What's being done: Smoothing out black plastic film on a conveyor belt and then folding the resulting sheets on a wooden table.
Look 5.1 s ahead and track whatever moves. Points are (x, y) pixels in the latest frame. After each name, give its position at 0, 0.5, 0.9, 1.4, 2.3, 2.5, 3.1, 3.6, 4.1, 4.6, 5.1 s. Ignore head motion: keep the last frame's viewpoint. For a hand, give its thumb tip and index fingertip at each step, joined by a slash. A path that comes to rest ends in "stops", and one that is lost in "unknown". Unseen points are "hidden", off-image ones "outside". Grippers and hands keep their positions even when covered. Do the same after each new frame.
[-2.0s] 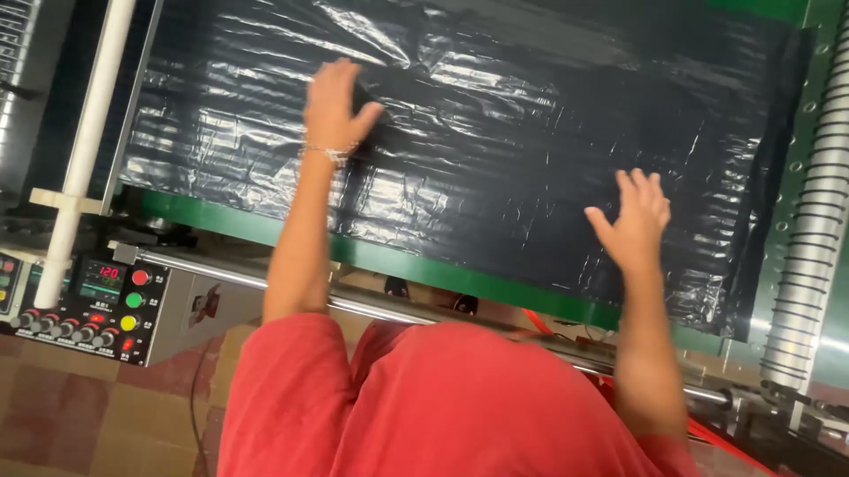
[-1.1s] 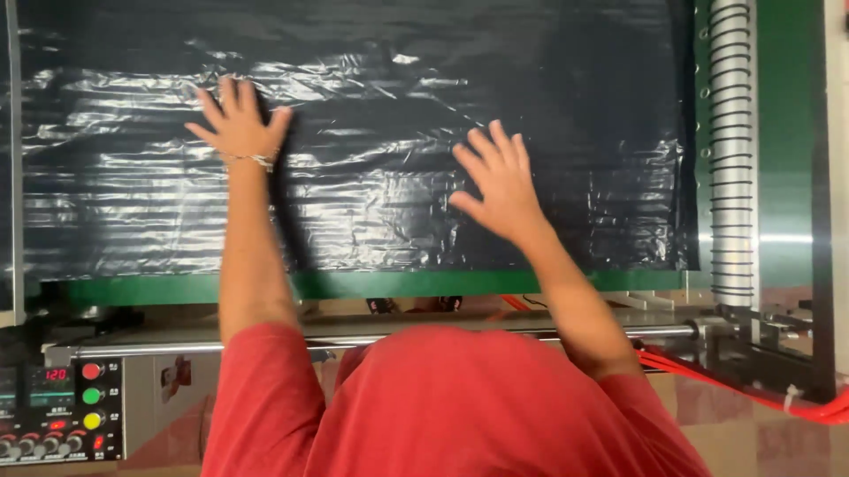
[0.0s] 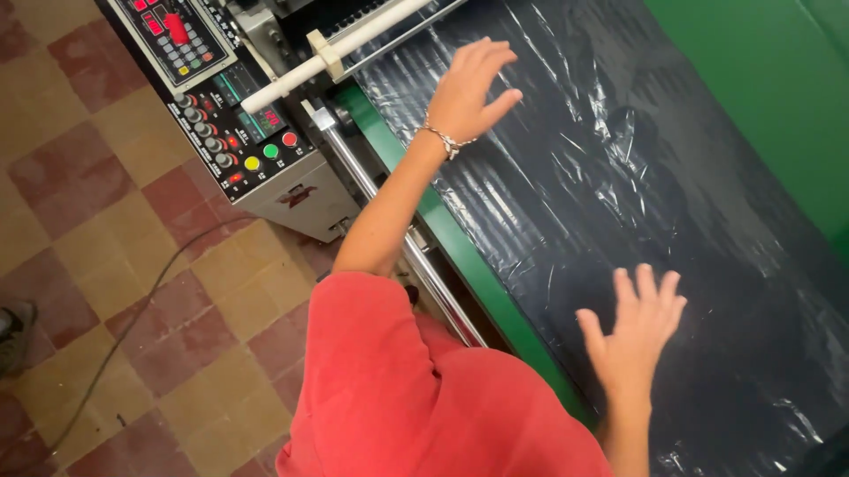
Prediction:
left hand: (517, 92)/(515, 60) (569, 127)/(562, 92) (596, 202)/(596, 161) (575, 167)/(586, 125) (588, 146)/(584, 103) (599, 181)/(605, 138) (563, 151)/(568, 127) (537, 91)/(539, 82) (586, 169)/(592, 129) (592, 192)/(599, 147) (617, 189)/(636, 146)
right hand: (583, 310)/(619, 273) (606, 311)/(637, 280) (694, 379)/(736, 378) (677, 347)/(722, 340) (650, 294)/(694, 275) (700, 322)/(746, 319) (691, 334)/(735, 326) (544, 309)/(577, 267) (683, 315)/(735, 310) (720, 407)/(762, 426) (718, 395)/(765, 417)

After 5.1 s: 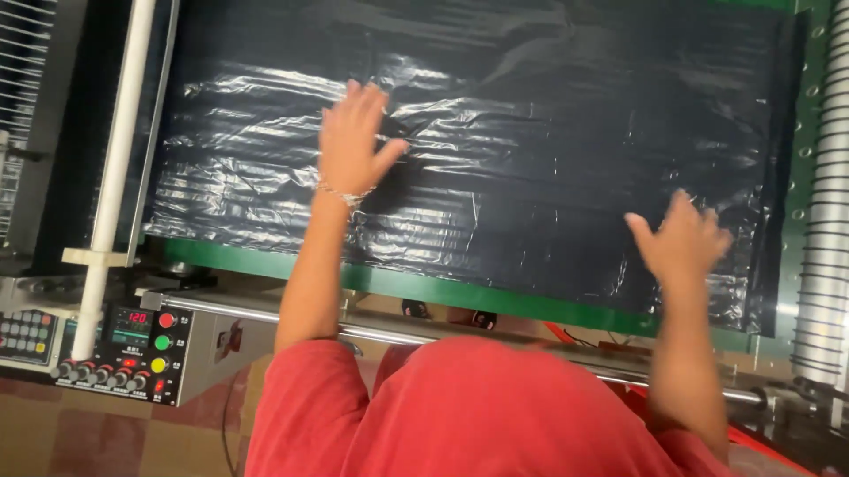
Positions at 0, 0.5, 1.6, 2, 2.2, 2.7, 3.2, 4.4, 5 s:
left hand: (405, 141)/(386, 95) (323, 88)/(298, 70) (492, 268)/(490, 227) (406, 298)/(432, 252) (346, 79)/(341, 62) (399, 122)/(369, 86) (445, 288)/(463, 231) (426, 132)/(402, 89) (421, 192)/(424, 165)
right hand: (631, 214)/(683, 194) (425, 235)/(430, 165) (577, 137)/(598, 100) (448, 264)/(443, 194) (457, 219)/(466, 159) (630, 185)/(668, 157) (633, 290)/(678, 254) (607, 164)/(642, 129) (571, 181)/(603, 137)

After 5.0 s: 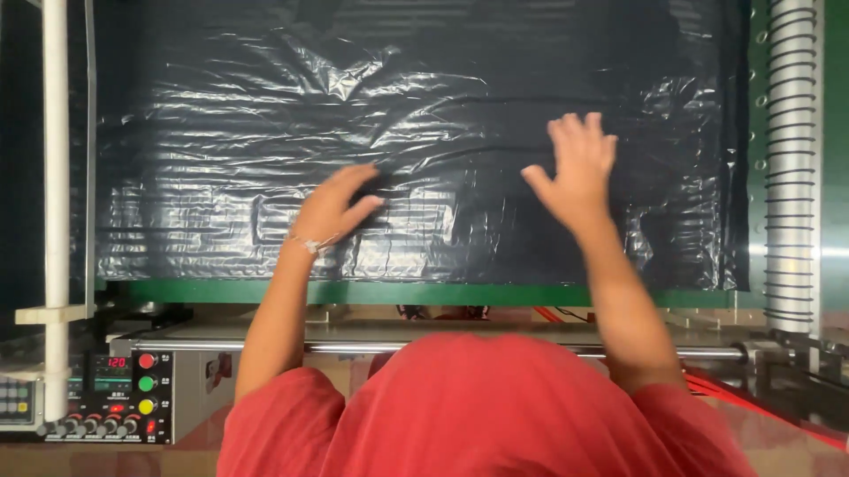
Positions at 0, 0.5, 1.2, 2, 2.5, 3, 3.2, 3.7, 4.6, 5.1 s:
left hand: (378, 202)/(377, 174) (265, 122)/(251, 102) (407, 181)/(387, 134) (245, 172)/(250, 155) (350, 120)/(311, 86) (390, 145)/(356, 100) (384, 168)/(363, 126) (406, 314)/(417, 283) (373, 152)/(336, 114) (482, 272)/(499, 237)
right hand: (527, 169)/(551, 121) (412, 280)/(405, 215) (617, 176)/(652, 144) (399, 275)/(389, 216) (462, 158)/(482, 108) (595, 149)/(638, 126) (599, 148)/(645, 128) (446, 245)/(456, 181) (601, 186)/(637, 156) (539, 197)/(560, 154)

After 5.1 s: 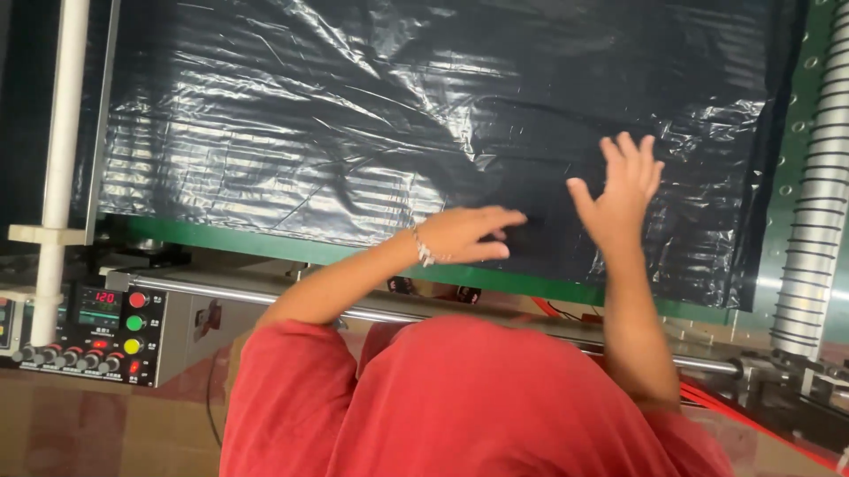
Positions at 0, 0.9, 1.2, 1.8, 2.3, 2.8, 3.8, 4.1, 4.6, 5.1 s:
left hand: (508, 250)/(528, 217) (382, 100)/(348, 58) (394, 111)/(360, 65) (440, 254)/(441, 232) (362, 175)/(339, 133) (416, 251)/(410, 197) (337, 201)/(339, 179) (350, 79)/(320, 50) (408, 97)/(379, 48) (376, 100)/(354, 51)
right hand: (572, 183)/(604, 142) (553, 140)/(586, 103) (625, 163)/(668, 138) (551, 183)/(589, 139) (445, 222)/(460, 174) (566, 178)/(597, 145) (441, 296)/(451, 226) (442, 174)/(460, 118) (642, 158)/(686, 133) (533, 155)/(564, 108)

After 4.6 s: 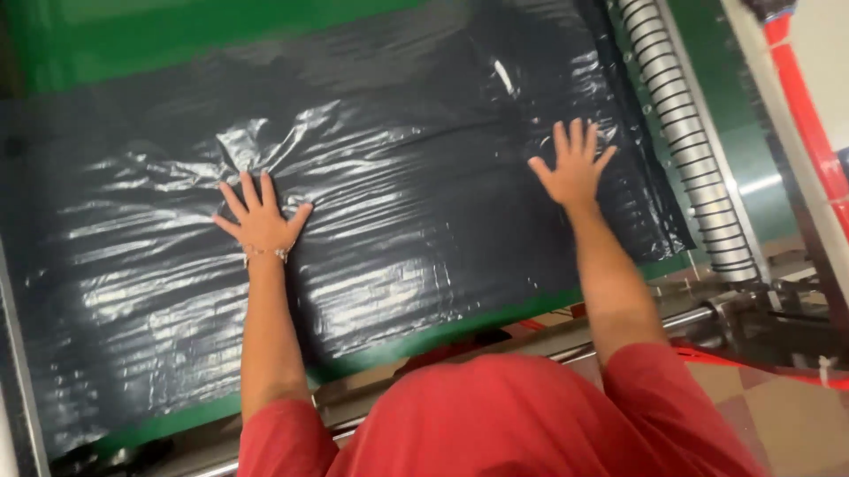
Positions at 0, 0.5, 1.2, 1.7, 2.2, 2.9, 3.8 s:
left hand: (308, 205)/(265, 176) (271, 229)/(231, 201) (260, 194)/(217, 175) (355, 209)/(313, 169) (425, 298)/(410, 245) (390, 236)/(345, 208) (519, 310)/(509, 262)
right hand: (534, 159)/(559, 123) (430, 210)/(434, 161) (341, 225)/(343, 167) (538, 153)/(562, 120) (499, 178)/(520, 134) (583, 384)/(590, 349) (561, 281)/(570, 245)

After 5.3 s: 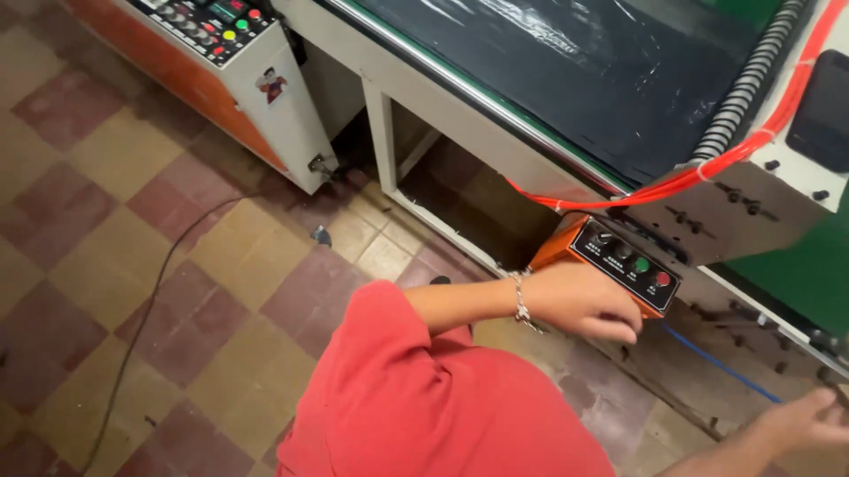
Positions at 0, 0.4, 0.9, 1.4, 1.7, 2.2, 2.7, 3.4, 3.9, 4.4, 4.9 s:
stack of black plastic sheets: (584, 53) (584, 53) (584, 53) hidden hidden hidden hidden hidden outside outside outside
left hand: (631, 337)/(628, 336) outside outside outside outside outside outside outside outside outside outside
right hand: (831, 394)/outside (763, 363)/(787, 357) outside outside outside outside outside outside outside outside outside

